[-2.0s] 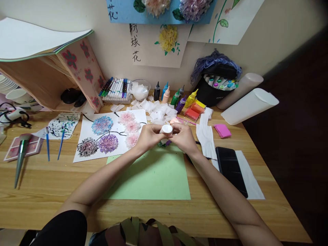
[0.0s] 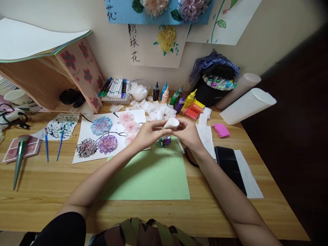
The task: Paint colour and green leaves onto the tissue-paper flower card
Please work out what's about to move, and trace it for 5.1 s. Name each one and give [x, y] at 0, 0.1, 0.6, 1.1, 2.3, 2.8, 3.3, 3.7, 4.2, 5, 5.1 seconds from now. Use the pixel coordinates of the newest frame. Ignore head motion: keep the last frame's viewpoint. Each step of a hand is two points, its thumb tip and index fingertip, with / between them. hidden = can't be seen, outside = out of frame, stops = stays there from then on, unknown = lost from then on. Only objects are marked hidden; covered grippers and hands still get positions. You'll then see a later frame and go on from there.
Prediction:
white paint squeeze bottle: [171, 126] [179, 119] [177, 107] [180, 99] [180, 74] [175, 85] [174, 88] [172, 93] stops
left hand: [172, 130]/[173, 123] [159, 115]/[165, 115] [188, 115]/[186, 106] [191, 106]/[188, 104] [182, 78]/[182, 73] [176, 88]/[174, 81] [173, 91]/[175, 85] [170, 88]/[174, 82] [159, 72]/[162, 71] [155, 133]/[155, 134] [153, 132]/[154, 134]
right hand: [166, 130]/[169, 124] [176, 119]/[179, 115] [189, 109]/[184, 106] [184, 111]/[183, 107] [198, 108]/[191, 107] [199, 107]/[192, 107] [197, 109]/[191, 109] [194, 113]/[188, 112] [176, 129]/[171, 131] [176, 127]/[178, 136] [176, 127]/[177, 134]

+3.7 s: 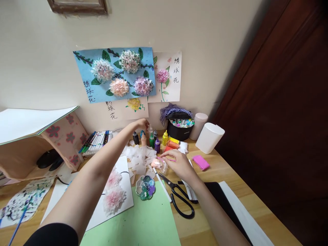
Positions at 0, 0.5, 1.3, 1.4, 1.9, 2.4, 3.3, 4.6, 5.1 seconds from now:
flower-shaped paint palette: [146, 188] [146, 188] [146, 190] [144, 190] outside outside outside [32, 230] [34, 231]
thin blue paintbrush: [22, 217] [22, 217] [22, 217] [22, 217] [22, 217] outside [34, 184] [44, 213] [50, 210]
left hand: [147, 134]/[150, 128] [132, 128]/[136, 125] [137, 184]/[138, 185] [134, 184]/[136, 185] outside outside outside [24, 229]/[28, 227] [24, 230]/[31, 226]
right hand: [165, 158]/[160, 157] [156, 175]/[153, 178] [155, 174]/[159, 182] [154, 174]/[158, 181] [99, 207]/[107, 209] outside [16, 189]/[20, 186] [16, 235]/[12, 234] [22, 232]/[20, 228]

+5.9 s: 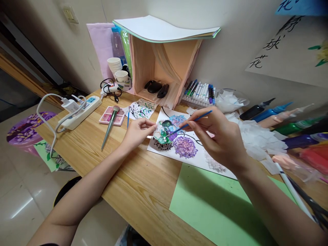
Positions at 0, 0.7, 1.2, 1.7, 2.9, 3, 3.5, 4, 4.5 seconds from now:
thin blue paintbrush: [190, 123] [190, 124] [188, 129] [188, 130] [187, 132] [189, 132] [186, 134] [188, 131] [188, 134]
right hand: [191, 126]/[189, 123] [191, 128]/[188, 125] [186, 133]/[184, 130] [187, 134]/[181, 134] [184, 137]/[178, 137] [186, 135]/[181, 136] [185, 138]/[179, 138] [187, 135]/[181, 134] [185, 137]/[179, 138]

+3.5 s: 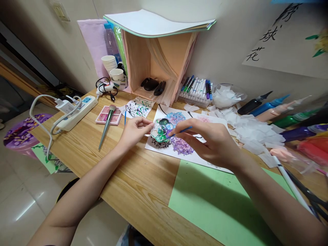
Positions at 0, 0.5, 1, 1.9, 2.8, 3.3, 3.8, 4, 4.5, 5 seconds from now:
right hand: [181, 135]/[175, 135] [182, 132]/[177, 131] [181, 134]/[174, 136] [182, 134]/[176, 136] [183, 133]/[176, 135] [184, 132]/[177, 133] [184, 129]/[178, 130] [183, 130]/[178, 129] [182, 131]/[177, 131] [182, 130]/[176, 131]

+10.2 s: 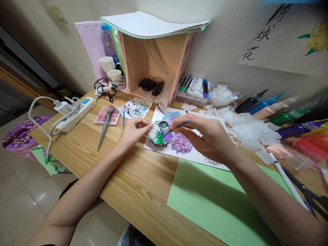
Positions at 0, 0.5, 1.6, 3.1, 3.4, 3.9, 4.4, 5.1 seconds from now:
flower-shaped paint palette: [160, 133] [160, 133] [160, 132] [158, 127] [174, 130] [185, 125] [166, 113] [159, 111]
thin blue paintbrush: [177, 126] [177, 126] [179, 125] [259, 99] [290, 141] [245, 140] [250, 151] [242, 158]
left hand: [157, 125]/[153, 127] [157, 125]/[153, 126] [156, 125]/[152, 127] [153, 122]/[148, 123] [169, 124]/[162, 124] [183, 121]/[173, 119] [162, 110]/[156, 108] [155, 109]/[150, 107]
right hand: [178, 131]/[172, 132] [178, 128]/[172, 130] [179, 127]/[174, 127] [288, 84]/[292, 85] outside/[321, 140] [276, 143]/[270, 141] [272, 150]/[270, 149] [270, 152]/[266, 153]

